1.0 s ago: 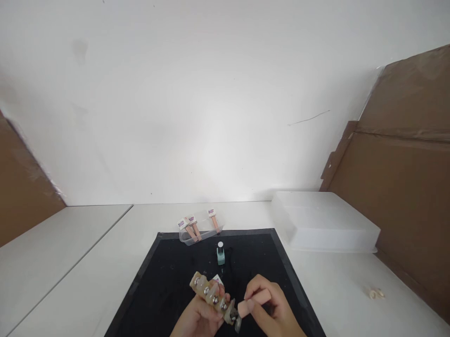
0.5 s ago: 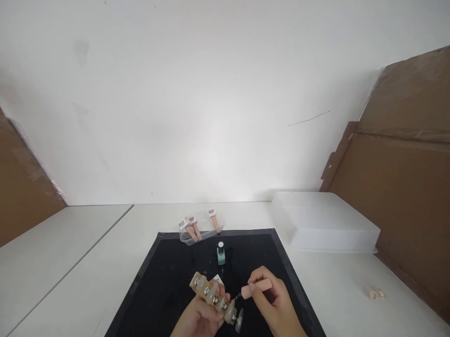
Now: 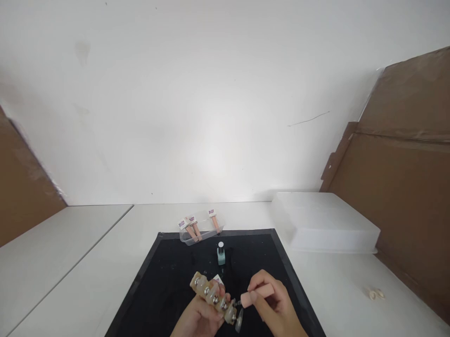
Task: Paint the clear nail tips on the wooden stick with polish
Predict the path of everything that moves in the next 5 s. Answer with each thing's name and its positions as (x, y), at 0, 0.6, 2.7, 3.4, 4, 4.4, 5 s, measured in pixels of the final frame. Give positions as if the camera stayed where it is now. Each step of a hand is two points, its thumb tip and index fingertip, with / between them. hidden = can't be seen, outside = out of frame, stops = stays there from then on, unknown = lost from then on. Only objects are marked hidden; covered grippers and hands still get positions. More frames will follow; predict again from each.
polish brush with pink cap: (257, 295) (257, 288) (257, 293) (260, 292) (260, 292) (256, 294) (253, 305)
left hand: (219, 320)/(216, 290) (221, 319)/(217, 290) (225, 296)/(217, 299) (223, 308)/(217, 296) (222, 321)/(219, 292) stops
right hand: (249, 288)/(249, 297) (250, 281)/(250, 289) (251, 284)/(253, 300) (252, 282)/(255, 296) (252, 284)/(254, 297) (247, 289)/(250, 302) (247, 302)/(245, 308)

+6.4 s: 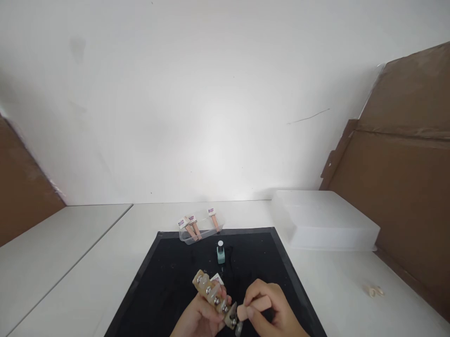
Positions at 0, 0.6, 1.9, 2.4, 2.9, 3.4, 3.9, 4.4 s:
polish brush with pink cap: (253, 307) (254, 307) (250, 309) (253, 299) (255, 287) (256, 290) (256, 294) (249, 301)
left hand: (221, 320)/(220, 291) (220, 322)/(219, 294) (223, 320)/(218, 296) (222, 323)/(218, 298) (222, 324)/(218, 297) (220, 311)/(216, 291) (224, 299)/(228, 291) (225, 301)/(230, 294)
right hand: (250, 305)/(246, 311) (249, 305)/(247, 311) (246, 308)/(242, 312) (245, 292)/(245, 302) (247, 279)/(249, 290) (252, 284)/(250, 292) (252, 288)/(248, 295) (241, 300)/(239, 304)

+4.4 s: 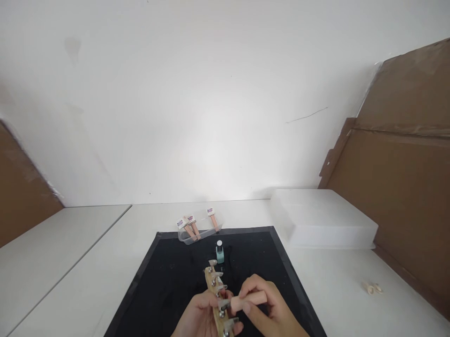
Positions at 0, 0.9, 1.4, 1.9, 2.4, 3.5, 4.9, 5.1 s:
polish brush with pink cap: (248, 301) (250, 302) (250, 305) (255, 299) (255, 292) (251, 296) (254, 287) (255, 286)
left hand: (225, 301)/(230, 294) (226, 302)/(230, 297) (226, 303)/(231, 297) (226, 305)/(228, 295) (223, 303)/(223, 290) stops
right hand: (240, 300)/(239, 303) (242, 298)/(241, 306) (243, 303)/(241, 309) (248, 293)/(247, 304) (248, 285)/(250, 301) (244, 291)/(245, 302) (249, 279)/(251, 292) (249, 278)/(250, 289)

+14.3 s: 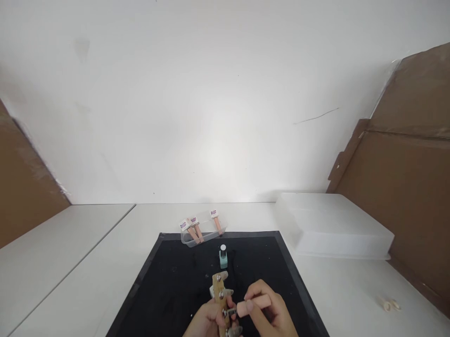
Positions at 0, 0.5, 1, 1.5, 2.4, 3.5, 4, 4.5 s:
polish brush with pink cap: (253, 305) (252, 302) (255, 296) (257, 297) (252, 303) (258, 297) (261, 295) (256, 299)
left hand: (226, 326)/(229, 305) (227, 325)/(229, 303) (227, 323)/(228, 303) (226, 326)/(228, 304) (224, 332)/(233, 302) outside/(245, 296) unknown
right hand: (245, 296)/(244, 307) (242, 295)/(244, 305) (247, 286)/(248, 301) (247, 287)/(250, 300) (241, 296)/(247, 307) (254, 291)/(252, 298) (260, 284)/(259, 302) (251, 284)/(244, 296)

